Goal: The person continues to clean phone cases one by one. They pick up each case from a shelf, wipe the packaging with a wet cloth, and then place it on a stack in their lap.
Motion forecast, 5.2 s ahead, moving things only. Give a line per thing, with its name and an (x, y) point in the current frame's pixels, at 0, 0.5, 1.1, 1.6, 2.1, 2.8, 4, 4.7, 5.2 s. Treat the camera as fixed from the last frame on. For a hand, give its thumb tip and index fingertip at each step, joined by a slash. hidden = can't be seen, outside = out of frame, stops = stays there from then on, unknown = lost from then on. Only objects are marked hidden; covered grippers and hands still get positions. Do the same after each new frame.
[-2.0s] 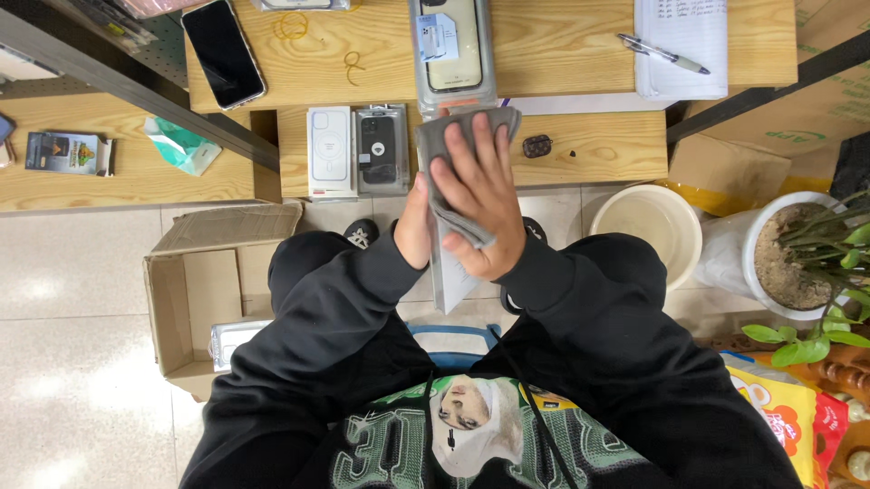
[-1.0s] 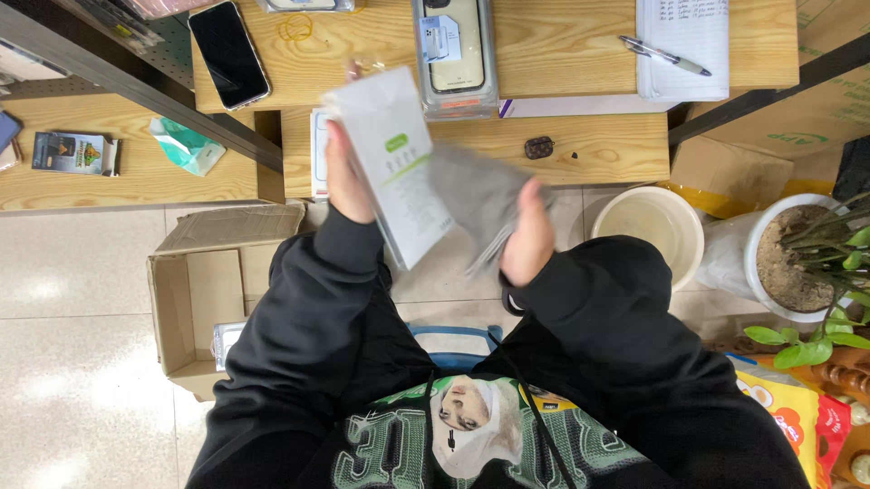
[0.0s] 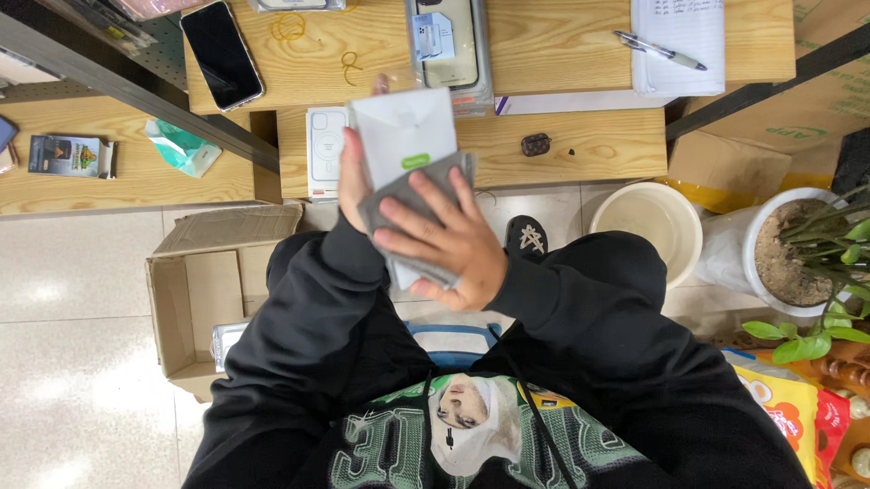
gray cleaning cloth: (419, 211) (406, 240) (424, 208) (443, 189) (466, 195) (435, 199) (469, 202) (481, 175) (450, 222)
white phone case in green-and-white box: (411, 170) (362, 155) (379, 147) (369, 151) (350, 146) (362, 153) (347, 137) (357, 138) (391, 126)
left hand: (344, 138)/(385, 88) (277, 112)/(362, 78) (307, 131)/(334, 111) (299, 132)/(343, 123) (258, 129)/(303, 118) (277, 142)/(319, 118) (289, 159)/(227, 122) (314, 164)/(254, 96) (386, 119)/(322, 92)
right hand: (416, 293)/(379, 239) (422, 309)/(380, 268) (436, 289)/(408, 227) (443, 257)/(424, 205) (495, 194)/(491, 236) (434, 250)/(418, 199) (497, 193)/(487, 182) (512, 161)/(518, 172) (450, 198)/(438, 183)

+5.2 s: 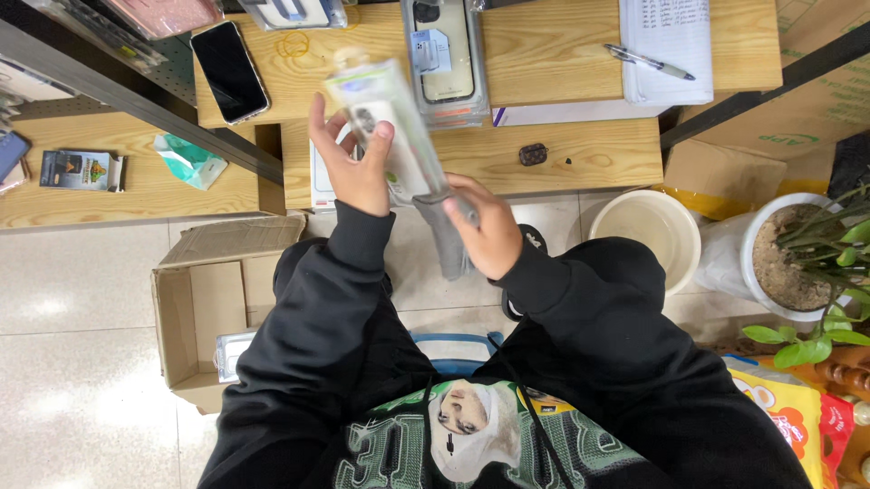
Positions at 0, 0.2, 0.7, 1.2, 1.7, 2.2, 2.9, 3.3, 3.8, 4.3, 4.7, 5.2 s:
gray cleaning cloth: (449, 228) (460, 206) (481, 126) (478, 126) (513, 126) (467, 141) (459, 136) (445, 153) (527, 121) (530, 121) (539, 120) (619, 87)
white phone case in green-and-white box: (390, 136) (435, 114) (453, 38) (440, 42) stops
black phone case in clear packaging: (366, 118) (366, 118) (366, 118) (366, 118) (366, 118) (366, 118) (366, 118) (366, 118) (366, 118) (383, 141) (436, 171) (638, 243)
left hand: (385, 130)/(324, 105) (422, 127)/(391, 97) (454, 115)/(435, 65) (455, 132)/(422, 56) (453, 114)/(420, 51) (440, 121)/(429, 126) (432, 130)/(401, 129) (426, 113)/(410, 116) (422, 184)/(399, 182) (380, 190)/(380, 208) (444, 213)/(433, 203) (526, 242)/(506, 202)
right hand: (448, 204)/(436, 190) (486, 162)/(487, 166) (504, 82)/(510, 106) (491, 85)/(473, 82) (551, 96)/(532, 95) (507, 130)/(511, 107) (513, 128)/(517, 121) (478, 147)/(461, 148) (553, 102)/(550, 118) (556, 103)/(552, 115) (569, 99)/(561, 110) (624, 91)/(612, 88)

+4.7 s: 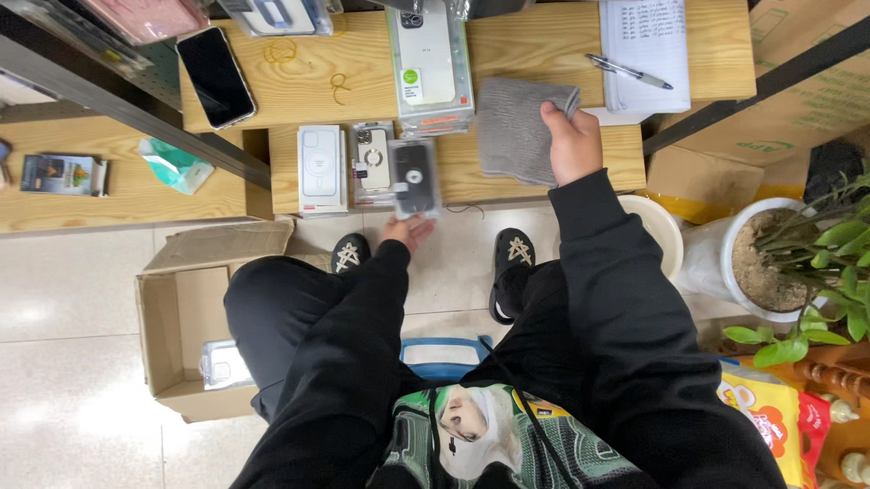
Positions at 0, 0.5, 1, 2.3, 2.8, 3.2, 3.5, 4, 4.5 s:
gray cleaning cloth: (519, 128) (593, 96) (518, 72) (408, 199) (496, 122) (445, 133) (432, 153) (407, 218) (477, 169)
black phone case in clear packaging: (413, 177) (534, 197) (474, 112) (362, 95) (395, 125) (402, 157) (411, 169) (378, 114) (392, 116)
left hand: (429, 218)/(419, 209) (508, 246)/(488, 207) (409, 133)/(449, 116) (323, 126)/(405, 98) (385, 143)/(426, 135) (420, 169)/(453, 164) (396, 168)/(425, 151) (327, 124)/(412, 110) (358, 138)/(387, 101)
right hand: (547, 107)/(540, 118) (597, 100)/(587, 97) (528, 93)/(517, 81) (396, 278)/(366, 227) (513, 136)/(488, 103) (428, 209)/(419, 134) (411, 231)/(390, 172) (396, 289)/(360, 249) (492, 185)/(476, 152)

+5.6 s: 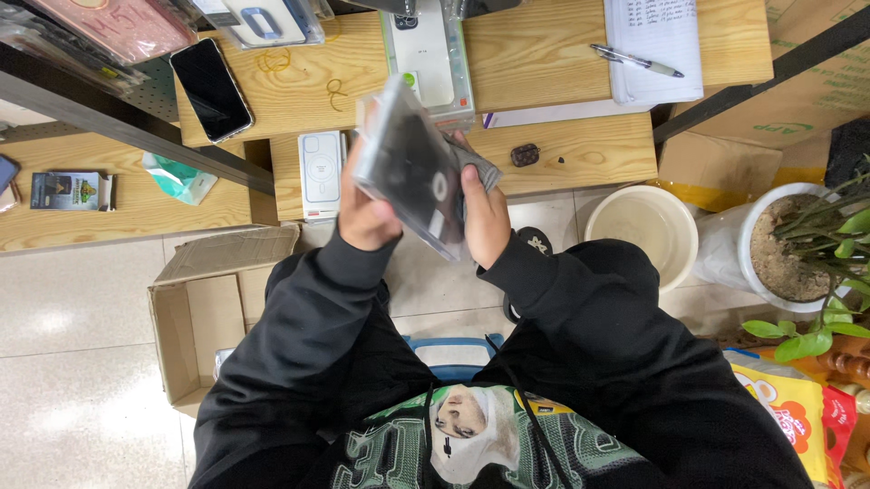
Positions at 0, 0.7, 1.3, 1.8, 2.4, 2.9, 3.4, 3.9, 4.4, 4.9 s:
gray cleaning cloth: (473, 170) (448, 166) (399, 239) (473, 192) (502, 182) (466, 262) (508, 165) (462, 233) (461, 213) (461, 159)
black phone case in clear packaging: (415, 170) (439, 226) (363, 153) (333, 148) (445, 206) (353, 143) (443, 194) (339, 134) (323, 128) (441, 187)
left hand: (392, 211)/(406, 114) (400, 158)/(442, 154) (294, 129)/(382, 109) (253, 128)/(346, 95) (386, 150)/(420, 135) (297, 122)/(339, 107) (385, 152)/(404, 118) (268, 127)/(307, 98) (282, 134)/(330, 90) (461, 196)/(435, 129)
right hand: (470, 172)/(458, 143) (439, 253)/(399, 190) (413, 329)/(367, 286) (514, 164)/(480, 179) (520, 222)/(484, 154) (508, 283)/(439, 245) (533, 194)/(495, 129) (479, 237)/(431, 203) (507, 183)/(509, 191) (467, 240)/(450, 161)

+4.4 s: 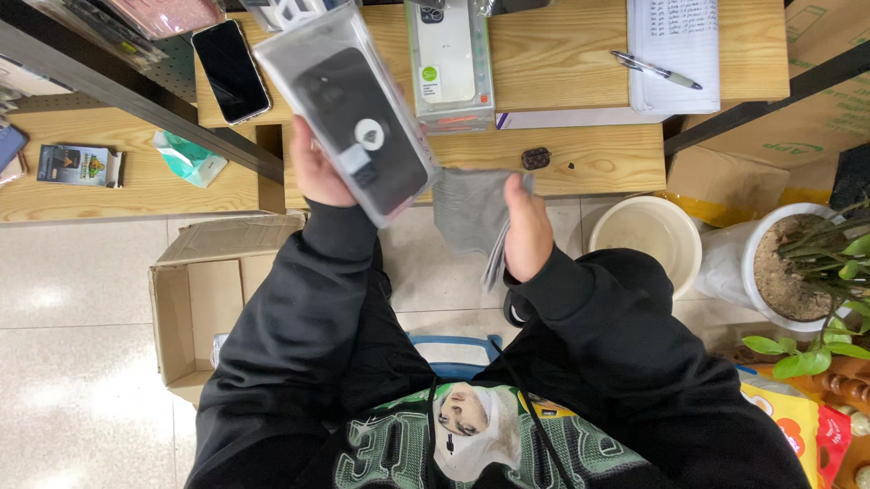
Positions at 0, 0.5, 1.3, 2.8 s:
gray cleaning cloth: (476, 212) (487, 156) (501, 171) (474, 175)
black phone case in clear packaging: (349, 117) (463, 183) (463, 181) (445, 166)
left hand: (310, 120)/(359, 80) (481, 194)/(459, 126) (494, 196)/(449, 128) (432, 164)/(420, 114)
right hand: (525, 185)/(524, 193) (488, 236)/(475, 157) (515, 213)/(486, 152) (484, 241)/(454, 185)

